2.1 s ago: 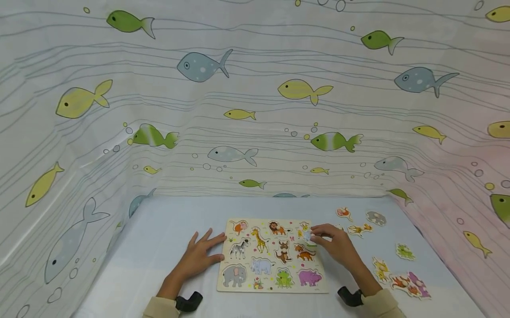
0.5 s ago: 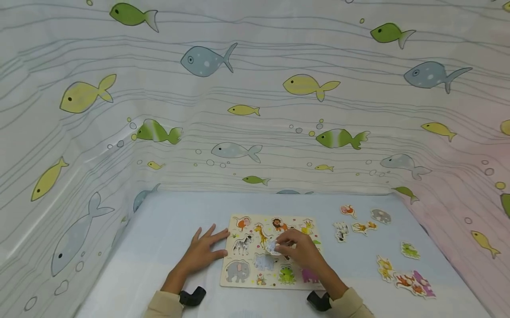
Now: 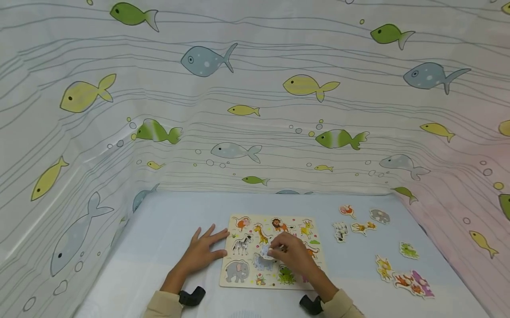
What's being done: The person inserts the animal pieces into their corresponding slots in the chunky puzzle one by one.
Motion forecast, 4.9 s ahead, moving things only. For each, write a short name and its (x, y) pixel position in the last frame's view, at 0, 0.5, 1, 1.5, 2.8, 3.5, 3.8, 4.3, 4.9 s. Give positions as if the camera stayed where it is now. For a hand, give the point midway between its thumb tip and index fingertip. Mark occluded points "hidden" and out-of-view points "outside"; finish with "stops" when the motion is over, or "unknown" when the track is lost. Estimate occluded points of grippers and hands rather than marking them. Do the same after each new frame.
light blue rhino puzzle piece: (266, 252) (263, 255) (261, 258) (261, 260) (262, 262) stops
right hand: (264, 254) (260, 257) (257, 260) (257, 263) (257, 266) (258, 266) (257, 266) (256, 259) (284, 235)

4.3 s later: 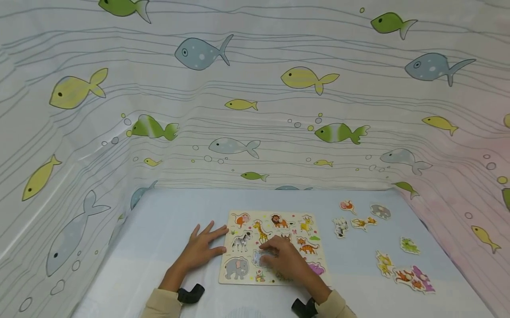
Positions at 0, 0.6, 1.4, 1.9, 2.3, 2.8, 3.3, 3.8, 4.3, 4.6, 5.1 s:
right hand: (255, 256) (283, 232) (330, 213) (381, 218) (403, 225) (414, 229) (408, 238) stops

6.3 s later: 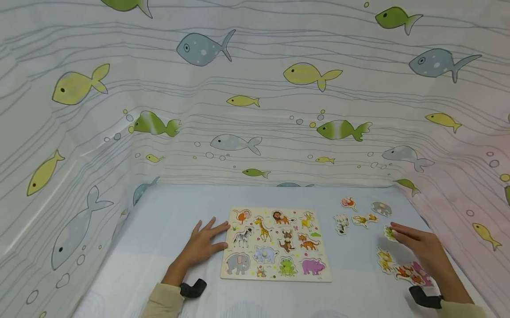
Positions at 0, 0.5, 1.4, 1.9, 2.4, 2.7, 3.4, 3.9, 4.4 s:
green frog puzzle piece: (392, 232) (362, 236) (316, 242) (298, 247) (289, 254) (288, 257) (287, 262) stops
right hand: (388, 230) (357, 233) (311, 242) (294, 246) (285, 252) (283, 254) (282, 260) (281, 263) (280, 265)

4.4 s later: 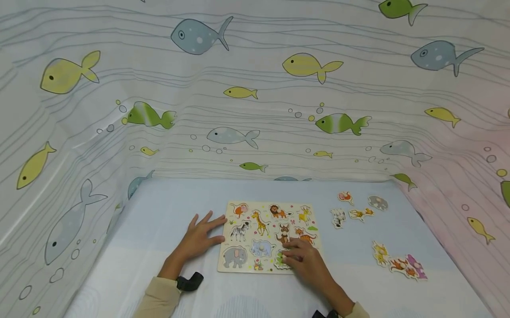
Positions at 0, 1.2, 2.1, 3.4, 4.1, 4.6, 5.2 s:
right hand: (277, 259) (277, 261) (314, 238) (422, 252) (415, 260) (414, 260) (418, 261)

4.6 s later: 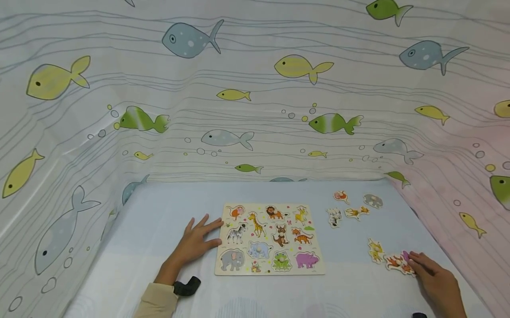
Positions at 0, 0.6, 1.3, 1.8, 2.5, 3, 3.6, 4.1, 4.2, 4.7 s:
purple hippo puzzle piece: (410, 260) (413, 258) (424, 260) (413, 258) (370, 250) (348, 248) (326, 249) (309, 253) (307, 255) (306, 258)
right hand: (409, 257) (413, 257) (422, 253) (411, 252) (364, 243) (341, 244) (319, 248) (304, 253) (302, 254) (297, 255)

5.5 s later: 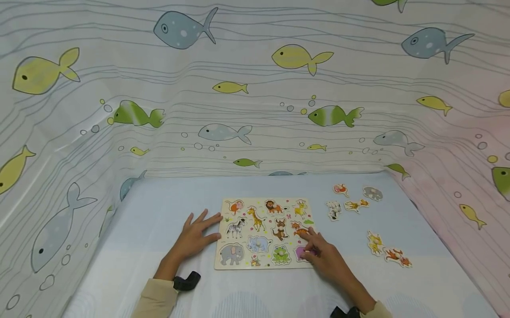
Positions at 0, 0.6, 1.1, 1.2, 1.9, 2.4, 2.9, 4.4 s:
right hand: (299, 255) (297, 254) (300, 246) (300, 244) (323, 226) (354, 209) (387, 184) (375, 186)

